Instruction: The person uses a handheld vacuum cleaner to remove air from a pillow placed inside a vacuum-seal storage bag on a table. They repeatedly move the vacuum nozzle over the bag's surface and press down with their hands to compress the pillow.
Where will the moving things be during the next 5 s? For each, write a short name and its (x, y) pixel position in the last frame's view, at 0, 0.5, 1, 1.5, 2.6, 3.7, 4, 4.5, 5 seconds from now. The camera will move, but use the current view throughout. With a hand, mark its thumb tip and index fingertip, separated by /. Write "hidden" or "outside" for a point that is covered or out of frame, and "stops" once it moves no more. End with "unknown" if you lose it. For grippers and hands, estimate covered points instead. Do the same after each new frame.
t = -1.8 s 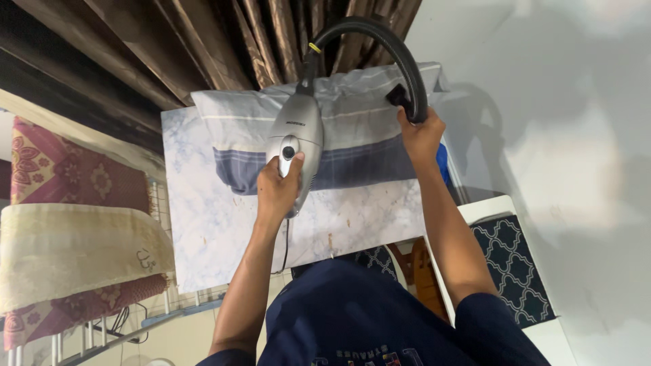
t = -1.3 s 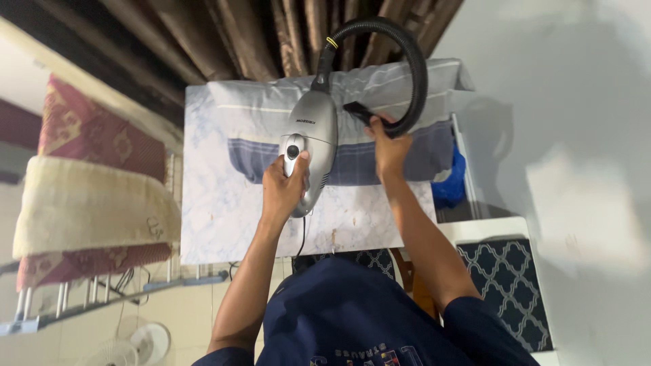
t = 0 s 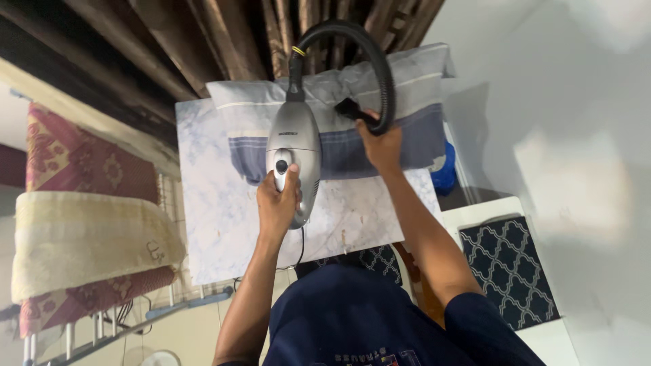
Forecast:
silver handheld vacuum cleaner with black hose: (294, 155) (328, 158) (242, 176) (290, 155) (274, 156) (344, 130) (320, 142) (244, 163) (261, 160)
blue and grey striped pillow: (336, 122) (345, 112) (332, 108) (339, 99) (344, 100) (353, 103) (351, 106) (340, 102) (343, 102)
left hand: (294, 166)/(295, 184) (328, 164)/(324, 184) (237, 183)/(246, 202) (287, 160)/(287, 181) (270, 162)/(276, 179) (352, 134)/(349, 153) (324, 152)/(322, 170) (254, 166)/(255, 186) (269, 163)/(268, 183)
right hand: (358, 120)/(364, 113) (394, 111)/(399, 106) (277, 116)/(285, 106) (353, 94)/(363, 86) (314, 105)/(319, 99) (394, 105)/(399, 101) (361, 113)/(362, 110) (303, 128)/(313, 112) (315, 120)/(322, 112)

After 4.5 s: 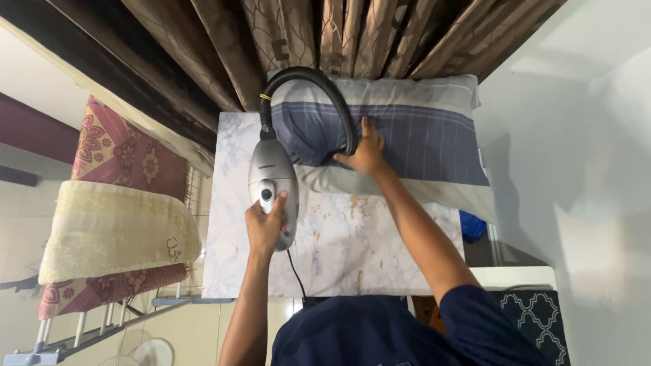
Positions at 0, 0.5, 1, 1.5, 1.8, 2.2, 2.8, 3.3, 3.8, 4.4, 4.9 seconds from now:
silver handheld vacuum cleaner with black hose: (273, 185) (290, 185) (299, 188) (310, 210) (316, 206) (320, 195) (312, 194) (281, 199) (270, 209) (357, 200) (378, 199)
blue and grey striped pillow: (378, 138) (382, 140) (375, 152) (379, 159) (375, 159) (371, 165) (388, 176) (385, 173) (381, 170) (384, 177) (379, 178)
left hand: (284, 194)/(281, 213) (300, 195)/(294, 213) (303, 204)/(296, 224) (321, 226)/(315, 246) (335, 221)/(325, 243) (337, 207)/(329, 226) (322, 213)/(315, 233) (289, 224)/(286, 241) (278, 227)/(277, 246) (363, 217)/(354, 233) (395, 216)/(383, 233)
right hand: (336, 158)/(348, 143) (350, 152)/(357, 145) (378, 165)/(383, 158) (394, 169)/(405, 176) (412, 168)/(427, 172) (423, 184)/(439, 187) (412, 139)/(420, 141) (354, 126)/(357, 121) (316, 148)/(322, 141) (438, 160)/(439, 169) (458, 163)/(461, 159)

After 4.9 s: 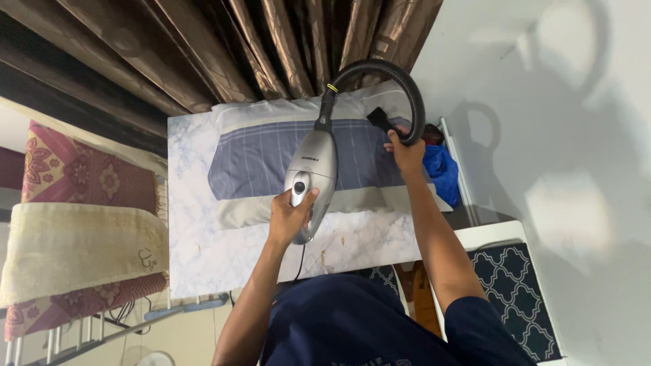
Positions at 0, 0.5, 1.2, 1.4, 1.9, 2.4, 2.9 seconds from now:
silver handheld vacuum cleaner with black hose: (311, 178) (265, 186) (245, 185) (255, 179) (267, 180) (231, 187) (229, 186)
blue and grey striped pillow: (323, 159) (315, 154) (308, 154) (303, 151) stops
left hand: (316, 191)/(309, 209) (263, 200)/(261, 217) (243, 197)/(239, 213) (252, 193)/(249, 211) (267, 195)/(263, 214) (224, 204)/(218, 221) (222, 197)/(217, 215)
right hand: (391, 131)/(396, 127) (318, 138)/(321, 135) (293, 152)/(298, 149) (319, 142)/(328, 135) (326, 137)/(338, 131) (315, 139)/(328, 134) (307, 142)/(321, 136)

